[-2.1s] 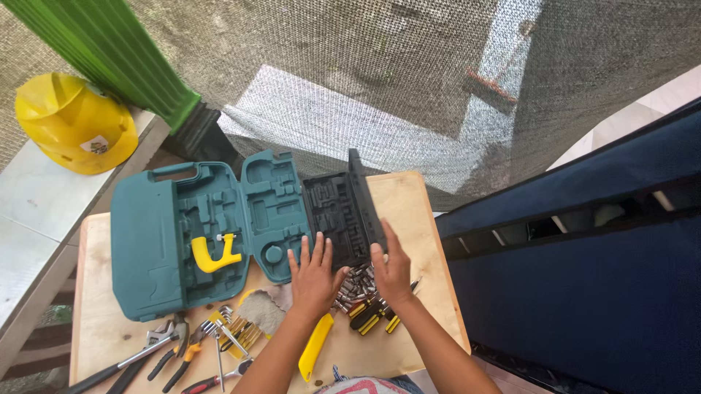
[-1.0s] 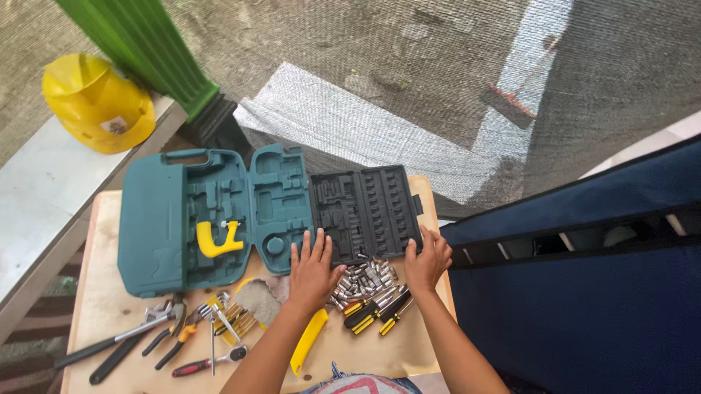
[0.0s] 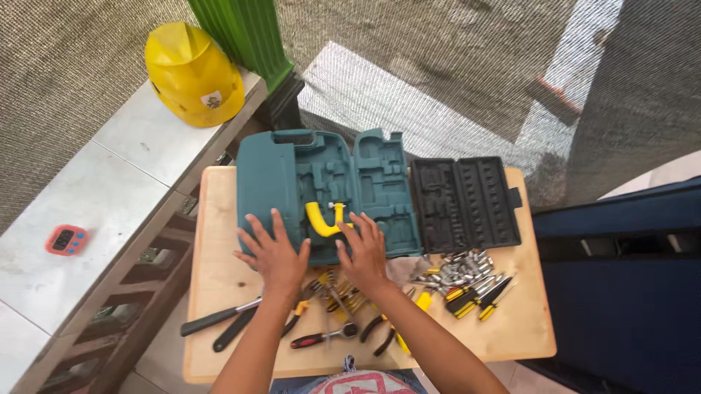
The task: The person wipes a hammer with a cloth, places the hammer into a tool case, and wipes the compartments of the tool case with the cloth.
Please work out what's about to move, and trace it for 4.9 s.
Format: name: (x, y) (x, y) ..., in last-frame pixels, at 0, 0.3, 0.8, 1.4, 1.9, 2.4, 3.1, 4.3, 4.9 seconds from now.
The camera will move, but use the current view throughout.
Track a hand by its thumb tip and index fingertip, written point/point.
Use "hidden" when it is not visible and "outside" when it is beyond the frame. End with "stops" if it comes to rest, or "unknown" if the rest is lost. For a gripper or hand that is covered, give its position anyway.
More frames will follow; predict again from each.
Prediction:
teal tool case: (312, 197) (304, 192) (299, 199) (283, 198) stops
left hand: (307, 242)/(273, 213) (304, 245)/(272, 209) (265, 243)/(235, 208) (187, 248)/(187, 221) (206, 249)/(180, 229) (214, 251)/(188, 233) (254, 248)/(232, 224) (277, 265)/(272, 267) (306, 325)/(301, 321)
right hand: (340, 243)/(340, 222) (307, 238)/(314, 210) (308, 241)/(316, 211) (304, 239)/(314, 210) (271, 252)/(278, 220) (271, 252)/(279, 220) (280, 250)/(289, 221) (327, 248)/(319, 224) (328, 244)/(325, 232)

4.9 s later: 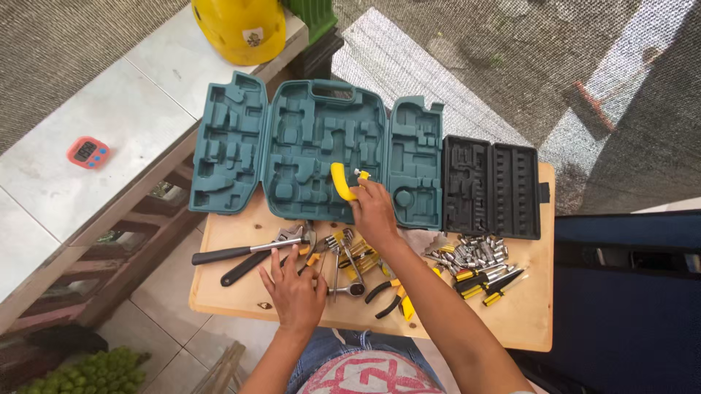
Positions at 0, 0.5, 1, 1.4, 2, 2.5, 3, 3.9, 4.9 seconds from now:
small hacksaw with yellow handle: (345, 188) (346, 249) (342, 264) (331, 266) stops
grey cloth: (418, 241) (418, 241) (418, 241) (404, 239) (417, 247) (405, 250) (390, 249) (349, 227) (347, 235)
claw hammer with black grip: (252, 250) (252, 250) (252, 250) (252, 250) (252, 250) (249, 253) (254, 271) (364, 243) (367, 231)
left hand: (320, 277)/(315, 272) (322, 277)/(315, 276) (322, 275)/(317, 265) (322, 275)/(316, 262) (288, 274)/(286, 258) (225, 268)/(219, 251) (233, 292)/(223, 279) (347, 277)/(351, 283) (345, 273)/(346, 295)
right hand: (354, 203)/(353, 190) (357, 262)/(352, 245) (364, 275)/(360, 260) (388, 250)/(390, 236) (432, 246)/(430, 236) (429, 248)/(429, 242) (418, 248)/(419, 242) (374, 219)/(378, 210) (378, 218)/(366, 209)

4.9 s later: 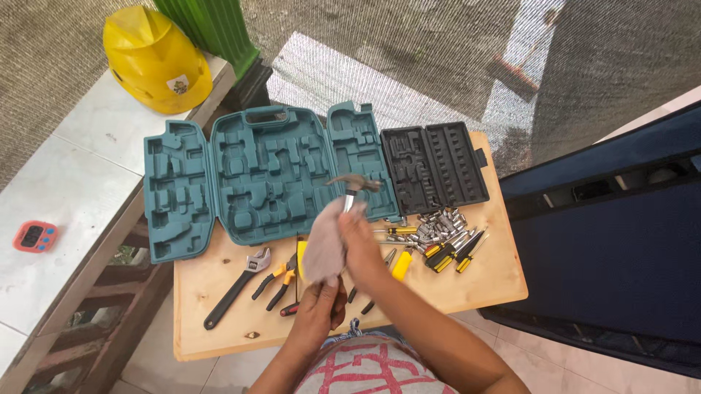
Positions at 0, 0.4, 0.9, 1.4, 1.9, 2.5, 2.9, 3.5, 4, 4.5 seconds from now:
grey cloth: (325, 241) (312, 249) (320, 267) (335, 283) (353, 302) (350, 290) (340, 214) (335, 238) (350, 237) (315, 267)
claw hammer with black grip: (342, 230) (329, 227) (313, 250) (318, 255) (314, 261) (312, 259) (301, 268) (310, 263) (324, 271) (268, 327)
left hand: (333, 276)/(340, 297) (303, 277)/(334, 260) (294, 237)/(306, 227) (280, 233)/(293, 226) (272, 235)/(285, 233) (266, 236)/(280, 232) (290, 252)/(307, 250) (315, 267)/(326, 270) (321, 277)/(333, 285) (329, 291)/(314, 306)
right hand: (349, 215)/(337, 211) (325, 246)/(318, 232) (318, 270)/(321, 261) (338, 277)/(334, 272) (352, 284)/(348, 295) (361, 269)/(349, 282) (361, 227)/(353, 223) (345, 234)/(329, 229) (362, 234)/(365, 250) (340, 276)/(322, 255)

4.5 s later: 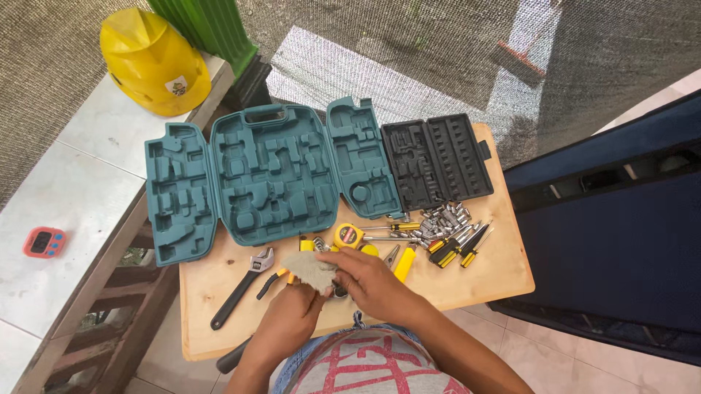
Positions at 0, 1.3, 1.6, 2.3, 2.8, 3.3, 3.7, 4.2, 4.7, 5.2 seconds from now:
grey cloth: (312, 269) (314, 283) (320, 277) (323, 276) (322, 287) (332, 291) (335, 259) (330, 246) (339, 242) (338, 232)
claw hammer with black grip: (268, 331) (297, 337) (294, 338) (284, 335) (285, 334) (308, 339) (311, 282) (321, 268) (314, 265) (312, 263)
left hand: (329, 292)/(315, 307) (337, 323)/(338, 328) (334, 319)/(338, 325) (326, 314)/(332, 315) (333, 307)/(337, 313) (346, 318)/(341, 331) (318, 289)/(327, 296) (322, 276)/(332, 281) (318, 275)/(329, 269) (322, 267)/(324, 249)
right hand: (339, 277)/(319, 256) (330, 289)/(325, 275) (340, 296)/(330, 283) (344, 303)/(336, 278) (333, 293)/(324, 281) (340, 270)/(341, 271) (353, 255)/(349, 247) (349, 253)/(348, 252) (346, 255)/(348, 254) (348, 240)/(343, 229)

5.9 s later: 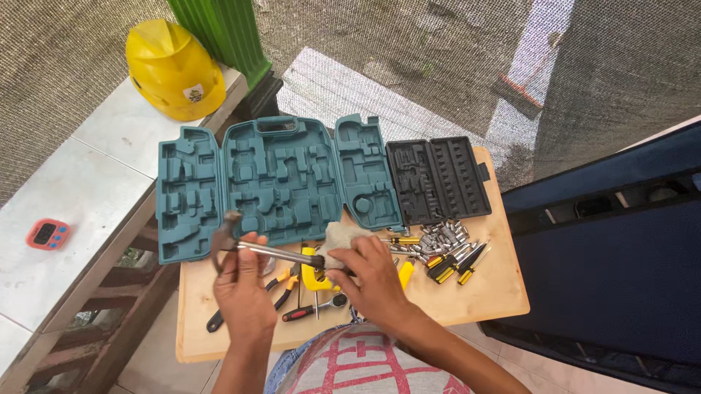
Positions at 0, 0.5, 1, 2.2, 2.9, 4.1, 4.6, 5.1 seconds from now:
grey cloth: (344, 242) (342, 283) (327, 314) (355, 267) (339, 255) (290, 259) (358, 270) (305, 226)
claw hammer with black grip: (303, 258) (299, 265) (291, 281) (299, 280) (294, 281) (283, 266) (275, 270) (307, 289)
left hand: (245, 251)/(249, 240) (237, 256)/(245, 242) (243, 260)/(247, 242) (256, 289)/(252, 276) (253, 278)/(250, 274) (272, 258)/(275, 252) (225, 258)/(228, 256) (307, 269)/(305, 266)
right hand: (330, 275)/(334, 254) (332, 283)/(323, 263) (331, 316)/(315, 292) (346, 282)/(353, 258) (340, 285)/(340, 259) (297, 293)/(292, 287) (357, 292)/(362, 284) (303, 266)/(295, 229)

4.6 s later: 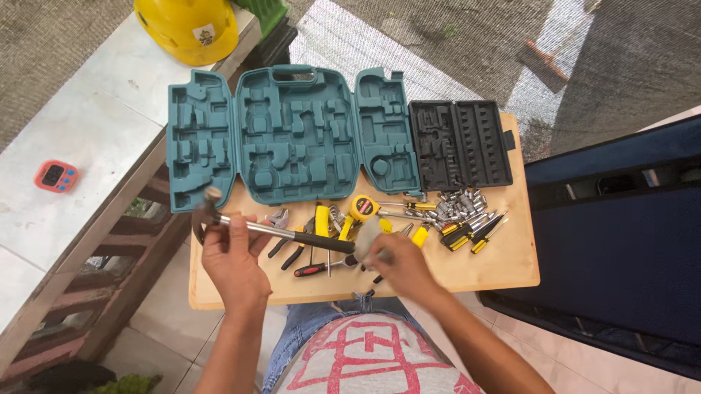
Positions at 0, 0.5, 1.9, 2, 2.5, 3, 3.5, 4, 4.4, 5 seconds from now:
grey cloth: (369, 240) (324, 188) (349, 218) (361, 212) (338, 233) (355, 244) (356, 215) (330, 211) (346, 213) (335, 208)
claw hammer with black grip: (287, 234) (318, 254) (295, 273) (304, 258) (255, 239) (251, 251) (250, 254) (240, 255) (240, 247) (244, 254)
left hand: (236, 218)/(239, 216) (319, 235)/(317, 232) (343, 259)/(342, 243) (342, 266)/(342, 246) (316, 250)/(323, 241) (316, 244)/(325, 227) (313, 246)/(323, 229) (305, 243)/(303, 245) (302, 239)/(308, 226) (317, 251)/(318, 241)
right hand: (366, 261)/(373, 253) (320, 230)/(315, 190) (352, 211)/(341, 209) (378, 186)/(364, 176) (357, 254)/(351, 238) (353, 246)/(356, 233) (349, 229)/(360, 220) (324, 247)/(326, 231) (342, 233)/(351, 216) (335, 236)/(339, 217)

